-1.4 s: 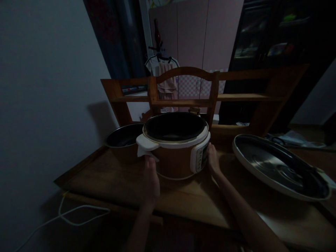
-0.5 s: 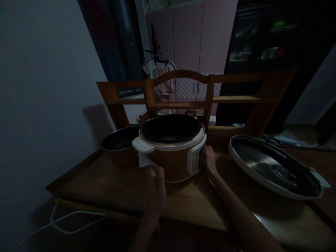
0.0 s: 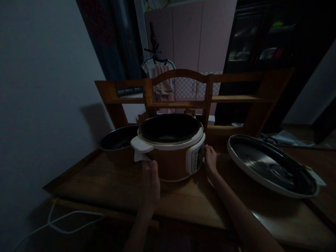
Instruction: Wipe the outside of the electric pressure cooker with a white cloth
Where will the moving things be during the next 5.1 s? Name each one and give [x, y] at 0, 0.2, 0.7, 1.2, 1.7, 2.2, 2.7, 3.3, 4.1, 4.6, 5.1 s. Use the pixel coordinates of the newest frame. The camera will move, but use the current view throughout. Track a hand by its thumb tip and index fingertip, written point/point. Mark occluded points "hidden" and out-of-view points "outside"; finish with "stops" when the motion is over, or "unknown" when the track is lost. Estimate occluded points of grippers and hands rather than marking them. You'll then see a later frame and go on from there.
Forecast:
white cloth: [141, 156] [142, 156] [141, 156] [142, 154] [150, 159] [145, 157] stops
left hand: [154, 164]/[156, 161] [156, 164]/[152, 157] [153, 163]/[147, 155] [152, 160]/[143, 151] [160, 169]/[150, 159] [155, 165]/[148, 155] unknown

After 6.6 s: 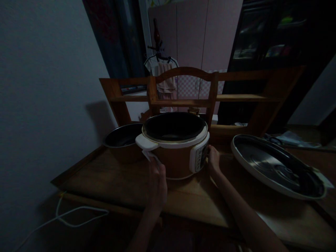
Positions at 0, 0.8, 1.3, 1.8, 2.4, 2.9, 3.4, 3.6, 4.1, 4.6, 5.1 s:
white cloth: [150, 155] [149, 156] [151, 159] [147, 159] [136, 160] [132, 161] [129, 160] [132, 159] [135, 160] [136, 160] [137, 162]
left hand: [162, 166]/[152, 155] [161, 165]/[152, 155] [149, 162]/[148, 153] [140, 162]/[144, 152] [134, 161]/[132, 154] [133, 165]/[134, 166] [130, 164]/[129, 161] [132, 163]/[133, 160] [136, 162]/[133, 155] [133, 161]/[133, 155] [141, 162]/[133, 157]

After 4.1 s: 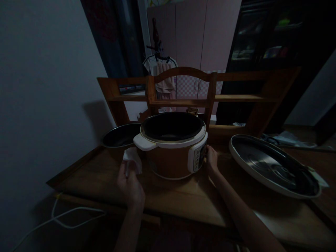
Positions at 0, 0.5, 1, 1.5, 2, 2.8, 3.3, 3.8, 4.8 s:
white cloth: [133, 160] [134, 160] [135, 162] [136, 160] [136, 160] [131, 165] [127, 168] [134, 166] [146, 161]
left hand: [134, 162]/[131, 155] [131, 161]/[130, 156] [139, 162]/[131, 157] [153, 164]/[130, 153] [147, 167]/[130, 154] unknown

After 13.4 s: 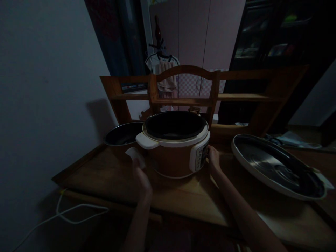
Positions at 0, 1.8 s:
white cloth: [135, 156] [161, 166]
left hand: [135, 158]/[135, 151] [167, 180]/[165, 169]

